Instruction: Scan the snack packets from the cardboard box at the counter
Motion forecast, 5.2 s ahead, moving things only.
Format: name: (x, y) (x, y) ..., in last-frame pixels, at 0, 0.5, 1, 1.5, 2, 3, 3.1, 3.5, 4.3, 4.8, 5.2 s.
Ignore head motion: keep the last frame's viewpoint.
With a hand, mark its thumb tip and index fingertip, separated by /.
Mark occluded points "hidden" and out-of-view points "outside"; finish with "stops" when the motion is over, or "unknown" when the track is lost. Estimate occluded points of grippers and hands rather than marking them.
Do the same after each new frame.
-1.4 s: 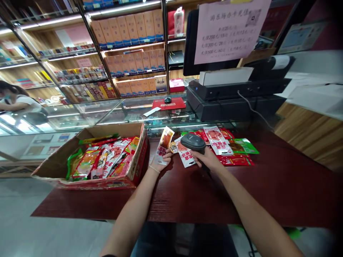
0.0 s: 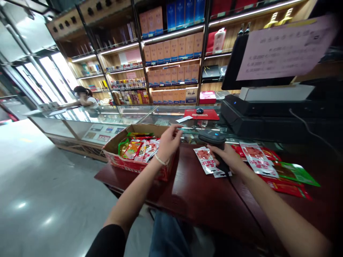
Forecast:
black handheld barcode scanner: (215, 143) (168, 133) (172, 132) (209, 134) (234, 151) (238, 157) (241, 156) (239, 150) (172, 135) (175, 135) (198, 139)
green snack packet with clear window: hidden hidden hidden (177, 121) (195, 136) (208, 156) (210, 157) (208, 158) (204, 157) stops
narrow red snack packet with white stripe: hidden hidden hidden hidden hidden hidden hidden hidden hidden (149, 125) (170, 125)
left hand: (182, 132)/(183, 128) (137, 133)/(137, 129) (139, 131)/(140, 132) (173, 122)/(172, 123) (196, 143)/(195, 144) (204, 155)/(202, 148) (206, 157)/(206, 150) (208, 153)/(209, 146) (144, 137)/(146, 134) (148, 130)/(148, 130) (171, 125)/(173, 125)
right hand: (207, 146)/(213, 155) (162, 137)/(169, 143) (168, 135)/(174, 141) (202, 137)/(206, 144) (231, 156)/(233, 149) (232, 158)/(234, 159) (235, 157)/(238, 160) (230, 152)/(236, 160) (167, 139)/(174, 143) (171, 138)/(177, 142) (191, 142)/(197, 146)

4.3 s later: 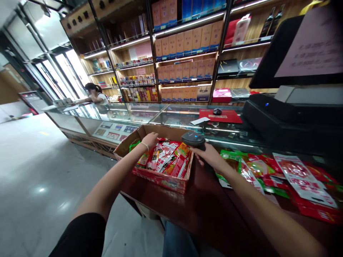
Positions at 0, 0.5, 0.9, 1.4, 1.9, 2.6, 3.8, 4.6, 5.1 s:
black handheld barcode scanner: (196, 143) (199, 143) (230, 151) (291, 168) (270, 176) (296, 177) (201, 153) (205, 155) (264, 163)
narrow red snack packet with white stripe: hidden (164, 127) (192, 131) (226, 147) (217, 154) (237, 167) (237, 170) stops
small red and orange snack packet: hidden hidden hidden hidden hidden hidden hidden (152, 140) (211, 143)
left hand: (157, 140)/(159, 137) (162, 133)/(161, 132) (194, 130)/(195, 131) (233, 151)/(225, 149) (223, 158)/(216, 154) (238, 169)/(234, 163) (151, 147)/(151, 142) (148, 145)/(148, 142) (211, 145)/(207, 142)
right hand: (189, 148)/(197, 153) (194, 147)/(201, 151) (222, 154)/(228, 160) (279, 168)/(282, 176) (263, 180)/(265, 182) (286, 177)/(284, 180) (194, 160)/(204, 167) (198, 162)/(208, 169) (257, 167)/(261, 171)

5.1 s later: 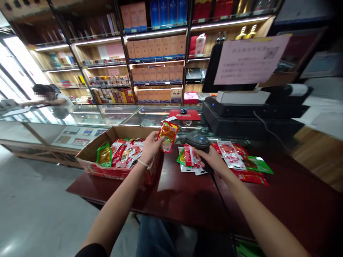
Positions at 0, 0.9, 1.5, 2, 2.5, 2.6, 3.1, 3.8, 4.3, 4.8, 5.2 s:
black handheld barcode scanner: (199, 146) (215, 157) (222, 155) (214, 150) (168, 146) (163, 144) (158, 145) (175, 148) (187, 146) (209, 148) (199, 155)
small red and orange snack packet: (168, 136) (190, 152) (197, 151) (194, 151) stops
small white and pink snack packet: hidden hidden hidden hidden hidden hidden hidden (137, 156) (155, 133) (179, 142) (177, 148)
left hand: (166, 137)/(164, 136) (189, 154)/(187, 151) (191, 154)/(186, 146) (188, 150)/(191, 144) (136, 145)/(138, 142) (133, 147)/(134, 143) (133, 155)/(132, 155) (138, 158)/(142, 158) (150, 130)/(151, 130) (178, 142)/(176, 142) (176, 146)/(174, 145)
right hand: (194, 149)/(199, 152) (210, 161)/(213, 163) (217, 157)/(219, 161) (208, 152)/(213, 160) (162, 149)/(169, 154) (157, 149)/(165, 153) (152, 149)/(160, 154) (169, 151)/(175, 156) (182, 149)/(187, 156) (204, 149)/(206, 153) (195, 158)/(199, 163)

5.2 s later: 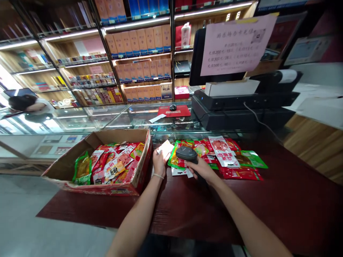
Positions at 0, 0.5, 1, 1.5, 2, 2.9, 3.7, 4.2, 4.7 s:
black handheld barcode scanner: (188, 156) (190, 155) (188, 150) (150, 150) (139, 152) (196, 149) (187, 158) (188, 158) (191, 155)
small white and pink snack packet: (165, 150) (170, 155) (166, 157) (162, 159) stops
small white and orange snack packet: (115, 168) (115, 168) (115, 168) (115, 168) (118, 170) (166, 148) (166, 157) (163, 151) (172, 158)
left hand: (164, 149)/(162, 147) (159, 149)/(163, 149) (163, 146)/(163, 141) (113, 153)/(114, 150) (117, 178)/(117, 169) (159, 137)/(169, 141) (169, 158)/(167, 152) (166, 153)/(163, 146) (170, 151)/(169, 146)
right hand: (184, 161)/(189, 166) (185, 159)/(188, 161) (182, 155)/(187, 160) (142, 156)/(152, 160) (132, 158)/(142, 161) (191, 151)/(196, 158) (184, 164)/(185, 157) (184, 164)/(187, 163) (186, 159)/(192, 163)

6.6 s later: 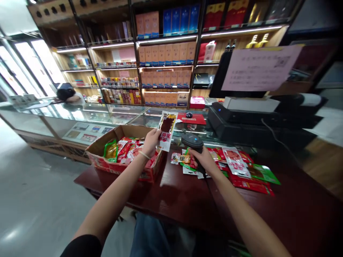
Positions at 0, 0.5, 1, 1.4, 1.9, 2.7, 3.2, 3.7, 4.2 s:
black handheld barcode scanner: hidden (222, 157) (221, 158) (245, 155) (246, 156) (167, 139) (155, 139) (169, 139) (203, 142)
white and red snack packet: (167, 131) (194, 156) (196, 154) (201, 149) (211, 157) stops
white and red snack packet: hidden (140, 151) (140, 151) (140, 151) (140, 151) (140, 151) (144, 148) (139, 147) (172, 132)
left hand: (162, 130)/(164, 133) (191, 158)/(190, 153) (192, 159)/(192, 154) (196, 153)/(198, 145) (222, 172)/(218, 159) (139, 136)/(140, 132) (141, 159)/(142, 147) (140, 150)/(139, 150) (165, 133)/(167, 134)

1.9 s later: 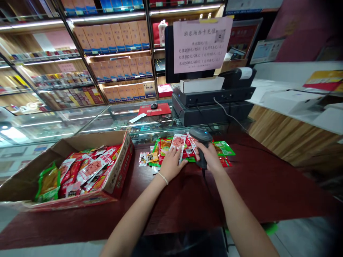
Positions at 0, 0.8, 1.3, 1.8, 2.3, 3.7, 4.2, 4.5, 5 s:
black handheld barcode scanner: (202, 141) (111, 149) (98, 151) (114, 147) (157, 139) (195, 139) (213, 135) (208, 136) (175, 142)
white and red snack packet: (92, 168) (92, 168) (96, 163) (86, 166) (115, 138) (155, 142) (184, 145) (186, 145) (177, 148)
left hand: (187, 161)/(182, 148) (79, 152)/(80, 146) (96, 178)/(98, 161) (90, 167)/(92, 168) (111, 140)/(118, 139) (158, 148)/(157, 149) (174, 149)/(181, 144) (173, 148)/(180, 138) (125, 148)/(130, 142)
right hand: (195, 141)/(197, 146) (102, 156)/(113, 158) (90, 159)/(103, 161) (105, 155)/(115, 158) (150, 144)/(156, 146) (189, 141)/(192, 144) (206, 134)/(209, 138) (201, 135)/(204, 141) (168, 146)/(171, 150)

